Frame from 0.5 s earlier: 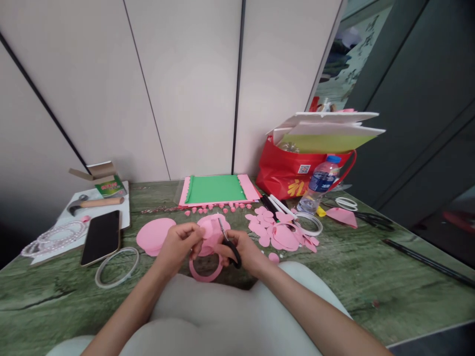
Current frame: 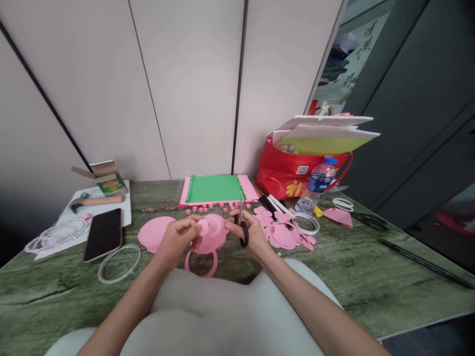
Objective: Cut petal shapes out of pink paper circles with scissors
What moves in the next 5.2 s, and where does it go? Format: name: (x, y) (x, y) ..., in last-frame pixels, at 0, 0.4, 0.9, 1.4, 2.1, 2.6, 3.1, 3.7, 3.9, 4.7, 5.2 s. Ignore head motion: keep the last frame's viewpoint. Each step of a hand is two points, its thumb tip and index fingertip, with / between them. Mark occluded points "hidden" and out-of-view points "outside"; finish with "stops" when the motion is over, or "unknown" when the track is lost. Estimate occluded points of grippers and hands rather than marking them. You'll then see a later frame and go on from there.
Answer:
black-handled scissors: (243, 226) (237, 228) (253, 213) (237, 226) (235, 228) (244, 224) (239, 226) (239, 226) (238, 226) stops
spiral-cut pink paper: (211, 235) (210, 236) (211, 230) (211, 232) (213, 230) (200, 237) stops
pink paper circle: (156, 231) (156, 231) (156, 231) (156, 231) (156, 231) (156, 231) (156, 231) (168, 229) (168, 228) (187, 208) (216, 224)
left hand: (203, 227)/(197, 239) (199, 223)/(193, 238) (193, 215)/(194, 224) (199, 217)/(196, 226) (216, 237)/(212, 249) (167, 223)/(169, 220) (165, 237)/(166, 229) (163, 236)/(165, 230) (162, 236)/(166, 235) (180, 212)/(178, 215) (173, 209)/(171, 209)
right hand: (225, 227)/(231, 216) (222, 233)/(227, 224) (249, 206)/(252, 205) (224, 226)/(231, 222) (223, 227)/(228, 223) (238, 222)/(241, 216) (225, 226)/(230, 219) (225, 222)/(227, 222) (223, 225)/(227, 223) (224, 224)/(226, 221) (221, 232)/(225, 226)

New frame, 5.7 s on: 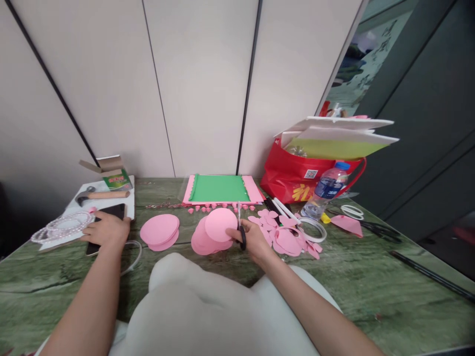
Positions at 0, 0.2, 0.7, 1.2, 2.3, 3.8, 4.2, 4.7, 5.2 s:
black-handled scissors: (241, 229) (241, 229) (240, 229) (241, 230) (240, 229) (230, 245) stops
pink paper circle: (221, 224) (221, 224) (219, 224) (216, 225) (219, 222) (211, 208) stops
left hand: (132, 213)/(95, 214) (133, 214)/(93, 214) (100, 208)/(65, 207) unknown
right hand: (225, 231)/(229, 227) (225, 231)/(229, 228) (225, 231)/(228, 227) (226, 231)/(228, 228) (225, 230)/(227, 224) (215, 256)/(218, 247) (215, 255)/(220, 248) (216, 254)/(220, 244) (216, 254)/(221, 248)

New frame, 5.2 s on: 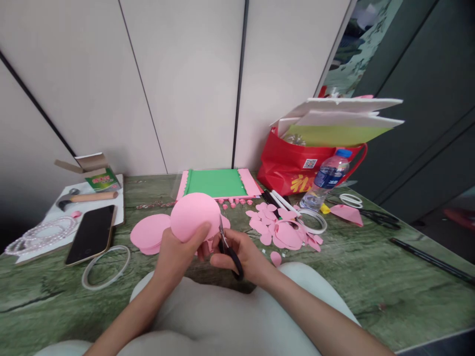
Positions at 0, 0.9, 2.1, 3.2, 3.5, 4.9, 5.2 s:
pink paper circle: (195, 218) (197, 217) (198, 218) (201, 217) (201, 215) stops
left hand: (211, 226)/(208, 245) (214, 229)/(210, 253) (212, 230)/(206, 255) (215, 232)/(205, 251) (214, 232)/(204, 254) (212, 230)/(203, 250) (215, 232)/(211, 248)
right hand: (210, 261)/(216, 252) (213, 262)/(219, 253) (213, 258)/(222, 252) (212, 259)/(221, 250) (213, 256)/(222, 251) (215, 252)/(224, 250) (213, 255)/(221, 252)

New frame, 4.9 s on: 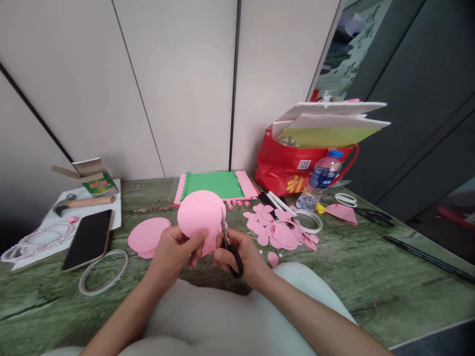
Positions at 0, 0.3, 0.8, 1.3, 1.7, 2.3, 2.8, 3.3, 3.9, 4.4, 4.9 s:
left hand: (209, 232)/(200, 252) (211, 233)/(207, 249) (214, 236)/(205, 256) (211, 237)/(199, 253) (208, 228)/(204, 245) (212, 238)/(200, 253) (209, 233)/(197, 250) (206, 226)/(201, 241) (210, 236)/(201, 253) (208, 233)/(196, 252) (204, 227)/(194, 243)
right hand: (211, 253)/(220, 251) (209, 256)/(217, 254) (210, 260)/(218, 245) (210, 255)/(221, 247) (211, 253)/(220, 252) (209, 259)/(219, 243) (210, 256)/(219, 244) (212, 250)/(218, 249) (205, 262)/(218, 236) (207, 260)/(217, 238) (210, 255)/(217, 236)

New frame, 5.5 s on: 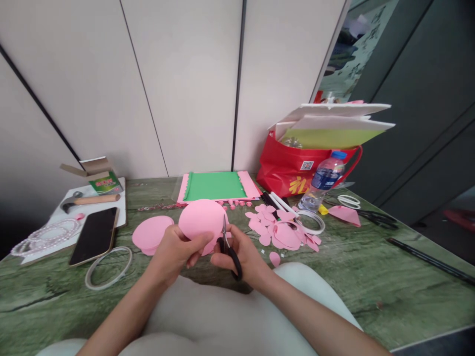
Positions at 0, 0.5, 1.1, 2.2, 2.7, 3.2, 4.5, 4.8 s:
left hand: (213, 234)/(202, 251) (212, 233)/(202, 247) (210, 228)/(207, 241) (210, 231)/(199, 245) stops
right hand: (209, 266)/(218, 237) (210, 265)/(218, 237) (212, 256)/(217, 236) (212, 256)/(218, 235) (210, 260)/(216, 238) (212, 262)/(219, 234) (209, 263)/(218, 236) (210, 259)/(218, 236)

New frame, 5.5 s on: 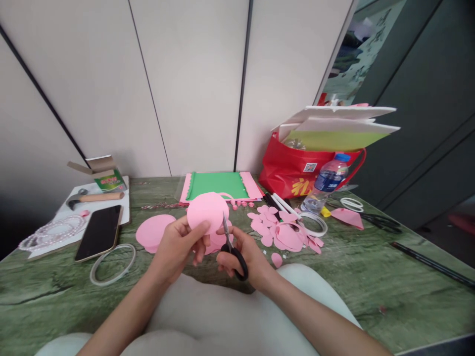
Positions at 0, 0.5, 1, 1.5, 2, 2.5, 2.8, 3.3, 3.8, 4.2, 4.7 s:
left hand: (212, 223)/(206, 235) (216, 231)/(206, 245) (215, 231)/(204, 247) (215, 231)/(204, 247) (214, 230)/(202, 245) (213, 227)/(203, 243) (215, 233)/(203, 244) (210, 226)/(199, 241) (214, 231)/(206, 245) (213, 233)/(203, 243) (208, 225)/(200, 238)

